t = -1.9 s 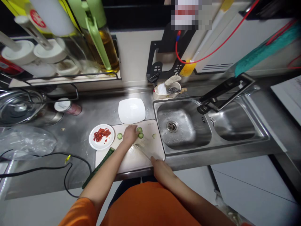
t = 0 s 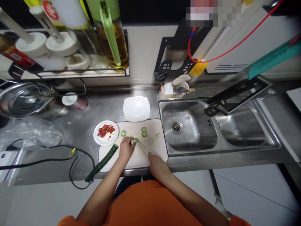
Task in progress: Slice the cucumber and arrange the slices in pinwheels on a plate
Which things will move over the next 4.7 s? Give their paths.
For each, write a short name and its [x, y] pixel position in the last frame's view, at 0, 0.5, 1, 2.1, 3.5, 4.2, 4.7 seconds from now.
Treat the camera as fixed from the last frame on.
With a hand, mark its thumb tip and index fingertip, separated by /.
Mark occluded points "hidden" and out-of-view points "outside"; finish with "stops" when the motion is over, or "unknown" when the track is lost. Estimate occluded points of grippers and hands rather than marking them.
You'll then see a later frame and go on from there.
kitchen knife with black handle: [145, 149] [150, 155] [150, 155] [146, 150] [150, 152] stops
cucumber slice: [136, 140] [127, 134] [124, 133] [124, 133] hidden hidden hidden
cucumber slice: [144, 130] [144, 130] [144, 130] [135, 138] [127, 134] [124, 133] [124, 133]
cucumber slice: [144, 134] [144, 134] [144, 134] [144, 134] [144, 134] [144, 134] [136, 138]
left hand: [134, 142]/[135, 139] [127, 135]/[126, 136] [139, 131]/[139, 128] [133, 140]/[135, 137] [126, 134]/[126, 135] [144, 134]/[144, 133] [134, 137]/[134, 137]
right hand: [155, 164]/[149, 155] [164, 169]/[156, 164] [164, 168]/[156, 163] [157, 162]/[151, 155] [161, 165]/[155, 160] stops

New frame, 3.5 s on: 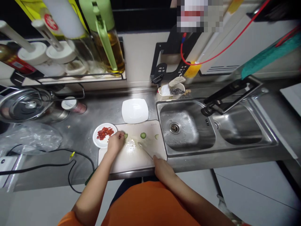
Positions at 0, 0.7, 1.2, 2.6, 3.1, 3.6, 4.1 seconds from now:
cucumber slice: [143, 135] [143, 135] [135, 139] [135, 139] [124, 135] stops
left hand: [125, 136]/[125, 136] [142, 136]/[143, 134] [133, 139]/[133, 139] [133, 142]/[134, 138] [124, 135]/[123, 136] [140, 136]/[140, 133] [138, 137]/[140, 138]
right hand: [160, 166]/[154, 161] [160, 166]/[154, 159] [161, 167]/[154, 161] [156, 163]/[151, 155] [160, 166]/[154, 160] [163, 166]/[156, 162] [164, 168]/[158, 164]

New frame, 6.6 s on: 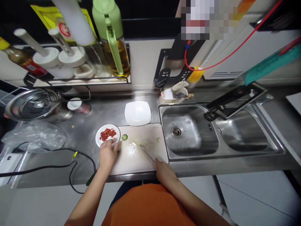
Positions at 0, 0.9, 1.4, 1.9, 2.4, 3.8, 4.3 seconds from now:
kitchen knife with black handle: [150, 158] [149, 151] [150, 155] [149, 154] [149, 153] [144, 148] [147, 154]
long dark green cucumber: [92, 178] [120, 165] [120, 165] [120, 164] [120, 164] [116, 165] [101, 167]
left hand: [118, 144]/[115, 142] [139, 153]/[140, 146] [139, 152]/[140, 147] [138, 152]/[140, 147] [138, 152]/[140, 147] [131, 153]/[133, 148] [129, 151]/[127, 145]
right hand: [162, 169]/[156, 164] [160, 164]/[154, 159] [161, 166]/[155, 163] [161, 165]/[155, 163] [160, 164]/[154, 162] [153, 157]/[148, 156] [155, 158]/[149, 152]

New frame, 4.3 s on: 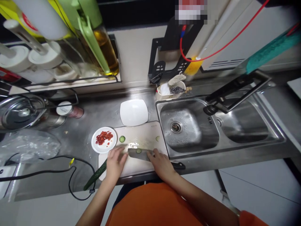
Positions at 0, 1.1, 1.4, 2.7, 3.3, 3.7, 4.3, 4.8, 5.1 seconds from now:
kitchen knife with black handle: [147, 155] [151, 155] [146, 155] [142, 156] [148, 162] [148, 161] [160, 140] [159, 138] [159, 142]
cucumber slice: [138, 151] [136, 144] [135, 143] [136, 142] [134, 143] [122, 138] stops
left hand: [127, 154]/[125, 147] [136, 145]/[136, 137] [135, 145]/[134, 141] [134, 145]/[135, 141] [132, 143]/[132, 144] [119, 138]/[121, 135] [125, 139]/[127, 138] [126, 137]/[127, 135] [125, 120]/[122, 117]
right hand: [155, 159]/[148, 152] [165, 168]/[157, 158] [159, 167]/[152, 157] [154, 166]/[148, 157] [162, 173]/[154, 165] [163, 170]/[154, 162] [166, 154]/[161, 143] [161, 148]/[158, 142] [150, 118]/[150, 117]

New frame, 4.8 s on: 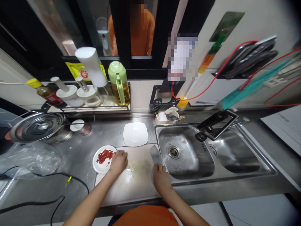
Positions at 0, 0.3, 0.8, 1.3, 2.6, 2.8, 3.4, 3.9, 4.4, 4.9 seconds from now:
white square plate: [135, 134] [136, 134] [136, 139] [138, 165] [137, 168] stops
cucumber slice: [121, 158] [121, 158] [121, 158] [121, 158] [122, 158] [123, 160] [135, 160] [137, 157] [138, 154] [138, 153]
left hand: [125, 156]/[127, 155] [126, 140]/[124, 137] [125, 146]/[124, 141] [126, 174]/[126, 169] [119, 158]/[119, 158] [123, 159]/[122, 160] [133, 154]/[133, 160] [136, 155]/[136, 153] [135, 150]/[136, 150] [136, 150]/[136, 148]
right hand: [158, 171]/[156, 164] [149, 140]/[149, 138] [150, 144]/[149, 140] [155, 171]/[155, 165] [150, 173]/[149, 165] [145, 171]/[143, 168] [137, 159]/[137, 161] [140, 157]/[139, 160] [141, 153]/[140, 155] [141, 152]/[141, 153]

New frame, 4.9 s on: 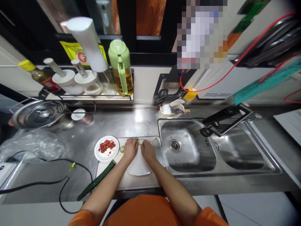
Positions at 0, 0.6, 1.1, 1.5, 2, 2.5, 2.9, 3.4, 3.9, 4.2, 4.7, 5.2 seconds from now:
cucumber slice: [122, 149] [122, 149] [122, 149] [122, 149] [122, 149] [122, 149] [122, 149] [136, 153] [140, 156] [140, 150] [139, 146] [139, 145]
left hand: [138, 142]/[138, 140] [138, 144]/[139, 142] [138, 145]/[139, 143] [134, 144]/[135, 142] [120, 151]/[122, 147] [121, 150]/[121, 148] [121, 152]/[120, 152] [136, 151]/[134, 149] [139, 153]/[141, 153] [139, 151]/[137, 147] [137, 146]/[136, 145] [136, 146]/[136, 144]
right hand: [143, 145]/[142, 145] [142, 154]/[139, 146] [142, 153]/[139, 147] [141, 153]/[140, 147] [142, 158]/[140, 153] [141, 159]/[140, 155] [140, 159]/[138, 158] [137, 150]/[137, 151] [143, 154]/[142, 155] [143, 149]/[142, 150] [143, 142]/[141, 144] [142, 142]/[141, 143]

